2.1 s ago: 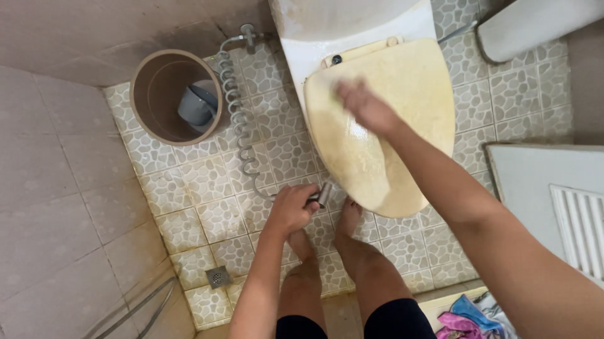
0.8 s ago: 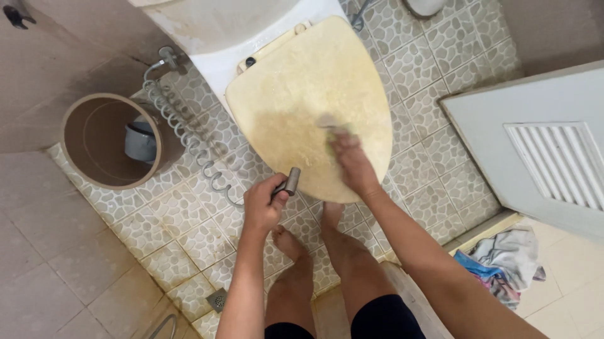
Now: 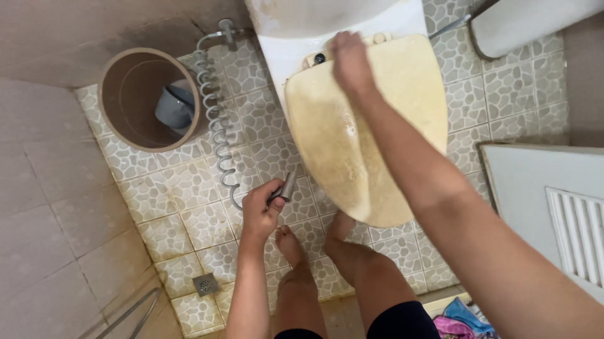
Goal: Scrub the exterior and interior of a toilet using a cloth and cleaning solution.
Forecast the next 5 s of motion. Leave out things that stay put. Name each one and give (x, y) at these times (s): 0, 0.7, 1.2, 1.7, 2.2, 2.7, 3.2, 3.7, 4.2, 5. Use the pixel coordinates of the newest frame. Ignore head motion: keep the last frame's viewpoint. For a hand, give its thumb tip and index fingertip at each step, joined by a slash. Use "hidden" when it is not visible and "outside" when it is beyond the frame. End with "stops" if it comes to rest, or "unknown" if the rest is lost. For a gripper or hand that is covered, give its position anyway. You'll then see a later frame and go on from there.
green cleaning cloth: (332, 47) (359, 168) (403, 207) (442, 210) outside outside (404, 155) (385, 123) outside outside
metal bidet sprayer: (286, 188) (331, 214) (339, 229) (348, 239) (309, 201) (305, 186) (296, 188) (309, 175) (285, 128) (297, 89)
yellowed toilet lid: (370, 124) (370, 124) (370, 124) (376, 117) outside outside outside stops
left hand: (288, 195)/(281, 184) (324, 226)/(323, 214) (333, 242)/(333, 227) (335, 249)/(341, 236) (302, 214)/(302, 198) (301, 201)/(298, 181) (295, 200)/(291, 185) (305, 188)/(304, 168) (283, 141)/(278, 120) (298, 94)/(294, 92)
right hand: (345, 53)/(335, 49) (359, 152)/(359, 150) (411, 180)/(405, 185) (451, 175)/(441, 179) outside outside (423, 136)/(402, 129) (405, 114)/(398, 104) outside outside

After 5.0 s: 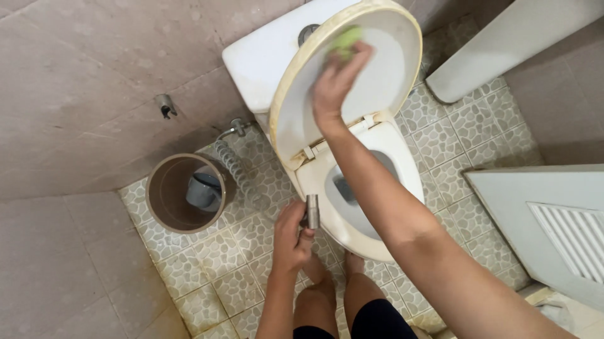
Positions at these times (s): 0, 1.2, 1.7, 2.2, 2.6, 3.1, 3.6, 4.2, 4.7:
green cleaning cloth: (345, 42) (383, 96) (288, 108) (272, 131) (342, 81) (312, 118) (314, 138) (291, 157) (352, 137)
metal bidet sprayer: (312, 213) (299, 217) (293, 222) (291, 220) (286, 225) (283, 225) (286, 231) (284, 237) (304, 235)
left hand: (314, 222)/(309, 212) (301, 228)/(293, 212) (296, 233)/(289, 216) (293, 231)/(285, 216) (289, 235)/(283, 219) (287, 234)/(282, 221) (290, 242)/(280, 225) (288, 249)/(279, 232) (304, 246)/(299, 231)
right hand: (359, 49)/(370, 42) (374, 102)/(395, 93) (301, 123)/(291, 107) (287, 143)/(278, 127) (352, 78)/(360, 70) (325, 128)/(316, 125) (314, 143)/(322, 135) (293, 169)/(293, 156) (368, 133)/(365, 128)

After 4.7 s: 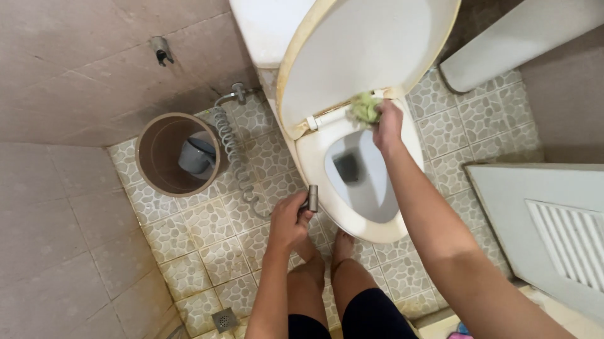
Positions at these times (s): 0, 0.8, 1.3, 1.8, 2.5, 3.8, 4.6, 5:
green cleaning cloth: (365, 109) (320, 188) (346, 220) (363, 228) (420, 201) (321, 137) (316, 153) (337, 216)
metal bidet sprayer: (312, 199) (306, 221) (308, 240) (346, 247) (361, 248) (350, 226) (325, 238) (316, 260)
left hand: (312, 209)/(308, 194) (303, 233)/(299, 221) (303, 251)/(302, 233) (341, 257)/(340, 244) (358, 257)/(358, 242) (354, 235)/(342, 221) (328, 250)/(318, 235) (309, 270)/(309, 254)
right hand: (382, 106)/(379, 101) (328, 204)/(320, 189) (345, 230)/(347, 218) (359, 229)/(363, 220) (415, 205)/(426, 196) (332, 152)/(324, 135) (309, 171)/(305, 159) (345, 235)/(334, 220)

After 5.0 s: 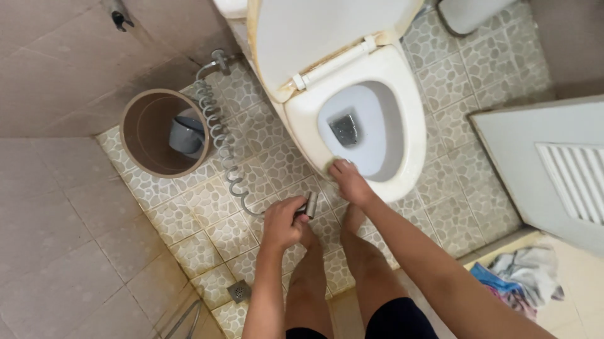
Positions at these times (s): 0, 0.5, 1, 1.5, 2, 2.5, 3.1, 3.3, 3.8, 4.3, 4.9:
green cleaning cloth: (332, 168) (398, 177) (405, 181) (442, 122) outside (355, 7) (344, 183) (325, 154) (294, 130) (301, 121) (330, 173)
metal bidet sprayer: (311, 206) (330, 214) (334, 215) (308, 206) (285, 185) (285, 185) (278, 188) (280, 190) (266, 190) (283, 193) (312, 210)
cream toilet seat: (358, 126) (358, 126) (358, 126) (369, 99) outside (329, 3) (327, 10) stops
left hand: (305, 216)/(304, 201) (325, 224)/(326, 210) (331, 224)/(330, 210) (305, 216)/(302, 198) (284, 195)/(277, 177) (285, 196)/(278, 178) (279, 197)/(274, 188) (278, 200)/(274, 189) (265, 200)/(261, 189) (282, 204)/(277, 192) (307, 217)/(307, 204)
right hand: (341, 186)/(329, 171) (403, 173)/(415, 169) (418, 175)/(413, 175) (469, 105)/(452, 101) outside outside (348, 176)/(345, 164) (327, 155)/(329, 139) (303, 148)/(295, 127) (307, 138)/(300, 120) (327, 179)/(331, 162)

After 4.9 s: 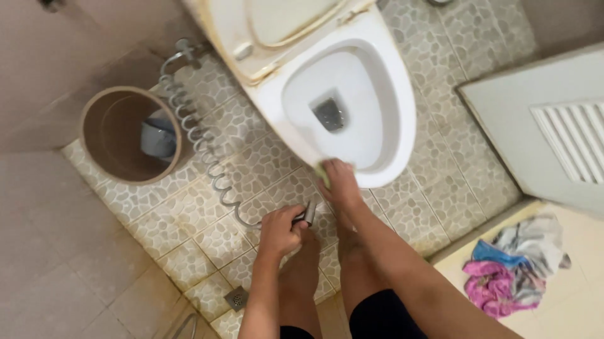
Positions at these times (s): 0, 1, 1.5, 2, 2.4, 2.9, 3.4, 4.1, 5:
green cleaning cloth: (324, 174) (407, 75) (384, 37) (369, 38) (285, 98) (289, 135) (394, 158) (399, 114) (295, 174)
metal bidet sprayer: (309, 214) (385, 177) (368, 143) (336, 147) (287, 167) (292, 203) (327, 211) (338, 196) (196, 239)
left hand: (304, 222)/(303, 208) (347, 200)/(343, 187) (338, 186)/(335, 171) (328, 187)/(319, 174) (298, 199)/(289, 188) (299, 219)/(293, 206) (325, 224)/(317, 213) (329, 215)/(320, 202) (234, 222)/(231, 210)
right hand: (321, 180)/(323, 163) (415, 94)/(417, 57) (373, 51)/(386, 18) (360, 60)/(366, 22) (276, 128)/(271, 91) (301, 164)/(274, 145) (395, 169)/(393, 144) (404, 130)/(409, 94) (302, 166)/(298, 152)

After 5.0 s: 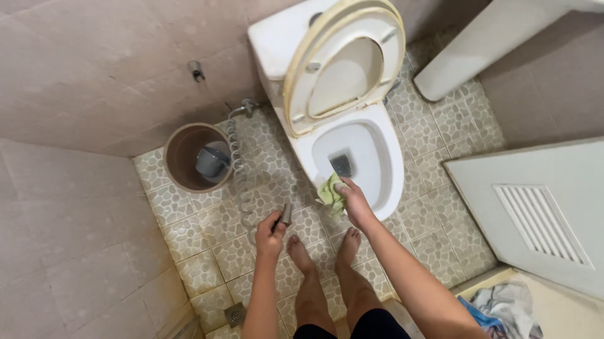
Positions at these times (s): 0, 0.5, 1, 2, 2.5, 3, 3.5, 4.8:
green cleaning cloth: (331, 193) (294, 176) (282, 118) (267, 112) (247, 112) (191, 188) (207, 321) (231, 334)
metal bidet sprayer: (285, 215) (227, 200) (195, 88) (198, 64) (206, 64) (167, 49) stops
left hand: (286, 221)/(282, 214) (242, 209)/(250, 199) (216, 96)/(206, 85) (215, 76)/(205, 64) (221, 81)/(212, 78) (170, 198)/(176, 179) outside/(186, 331) outside
right hand: (338, 188)/(335, 178) (299, 168)/(296, 159) (284, 107)/(283, 100) (269, 105)/(266, 100) (249, 104)/(245, 100) (179, 185)/(171, 179) outside outside

